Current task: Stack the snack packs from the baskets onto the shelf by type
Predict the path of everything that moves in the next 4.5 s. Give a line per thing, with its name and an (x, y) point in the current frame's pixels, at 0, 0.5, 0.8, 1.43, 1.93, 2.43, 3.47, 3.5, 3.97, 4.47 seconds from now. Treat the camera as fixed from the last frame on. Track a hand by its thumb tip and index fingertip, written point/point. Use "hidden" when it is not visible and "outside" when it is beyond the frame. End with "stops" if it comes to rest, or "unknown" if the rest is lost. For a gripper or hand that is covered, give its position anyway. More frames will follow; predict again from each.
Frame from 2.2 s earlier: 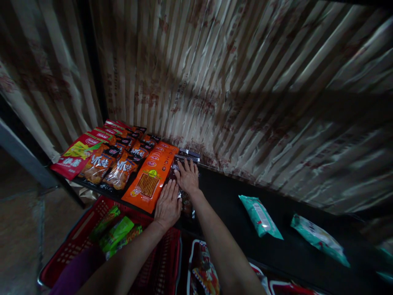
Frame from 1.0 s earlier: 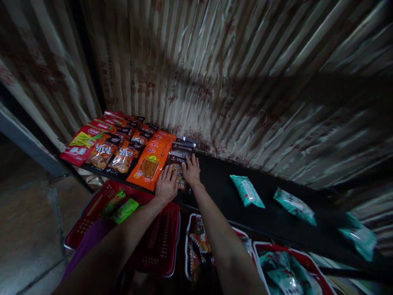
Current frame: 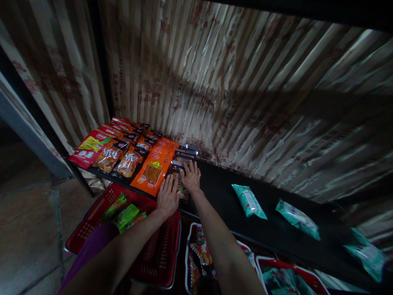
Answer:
left hand: (179, 192)/(178, 180) (179, 192)/(178, 180) (178, 193)/(177, 181) (180, 236)/(182, 220) (171, 204)/(171, 192) (172, 194)/(172, 183) (176, 179)/(175, 171) stops
right hand: (182, 171)/(184, 164) (180, 167)/(182, 162) (185, 168)/(187, 162) (191, 229)/(191, 215) (185, 200)/(187, 193) (196, 193)/(197, 188) unknown

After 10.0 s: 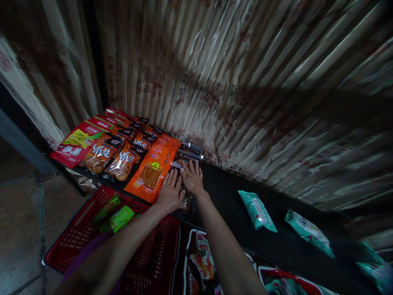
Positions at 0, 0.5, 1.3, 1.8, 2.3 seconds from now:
left hand: (183, 191)/(182, 176) (183, 191)/(182, 177) (184, 191)/(182, 178) (183, 203)/(187, 188) (180, 286)/(190, 267)
right hand: (182, 170)/(183, 162) (182, 168)/(183, 162) (182, 164)/(185, 157) (187, 192)/(182, 183) (189, 269)/(181, 257)

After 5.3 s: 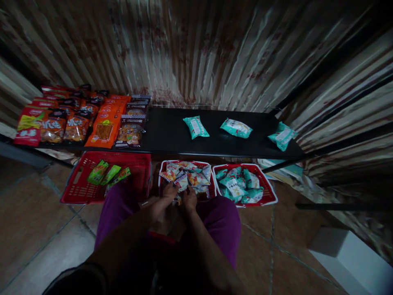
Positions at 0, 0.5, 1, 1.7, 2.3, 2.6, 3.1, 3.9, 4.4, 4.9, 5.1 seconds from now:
white snack pack with red lettering and striped edges: (181, 186) (181, 184) (181, 172) (183, 141) (181, 143) (184, 147) (184, 146) (181, 149) (177, 143) (171, 136) (172, 134)
left hand: (177, 186)/(177, 185) (180, 181)/(179, 181) (175, 161)/(176, 162) (175, 141)/(175, 136) (175, 147)/(174, 138) (179, 149)/(177, 140) (182, 148)/(181, 140) (176, 146)/(177, 150) (170, 139)/(173, 142) (164, 131)/(167, 134) (164, 132)/(168, 132)

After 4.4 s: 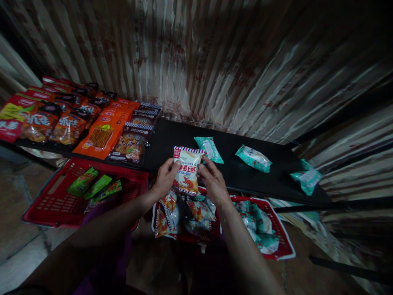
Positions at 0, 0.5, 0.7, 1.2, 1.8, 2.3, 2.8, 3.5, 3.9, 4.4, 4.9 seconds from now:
white snack pack with red lettering and striped edges: (187, 170) (181, 160) (183, 157) (187, 157) (186, 157) (187, 156) (191, 160) (197, 158) (198, 155) (183, 158) (189, 171)
left hand: (179, 163)/(181, 166) (174, 152)/(176, 155) (174, 154)/(177, 153) (181, 164)/(179, 150) (180, 162)/(178, 151) (181, 165)/(179, 152) (183, 170)/(182, 154) (182, 170)/(188, 155) (184, 171)/(186, 155) (183, 173)/(178, 154) (178, 181)/(187, 170)
right hand: (200, 165)/(201, 156) (188, 173)/(190, 162) (190, 171)/(192, 161) (192, 169)/(194, 162) (190, 170)/(194, 161) (192, 170)/(195, 160) (200, 166)/(201, 156) (202, 165)/(204, 155) (199, 166)/(205, 156) (191, 178)/(190, 161) (207, 160)/(199, 159)

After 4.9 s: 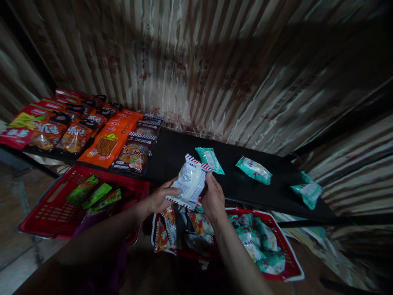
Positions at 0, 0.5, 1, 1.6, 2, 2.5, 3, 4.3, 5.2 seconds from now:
white snack pack with red lettering and striped edges: (190, 182) (188, 187) (182, 188) (192, 186) (193, 185) (185, 175) (189, 176) (190, 166) (191, 165)
left hand: (181, 192)/(189, 181) (180, 179)/(184, 175) (176, 166)/(176, 176) (186, 183)/(187, 187) (189, 187)/(188, 188) (180, 177)/(182, 179) (182, 179)/(185, 175) (184, 179)/(182, 169) (183, 181)/(185, 170)
right hand: (208, 172)/(200, 170) (200, 174)/(198, 173) (193, 175)/(190, 174) (205, 173)/(202, 173) (207, 172)/(201, 173) (198, 177)/(194, 173) (197, 177)/(195, 172) (197, 176)/(205, 166) (200, 180)/(202, 166)

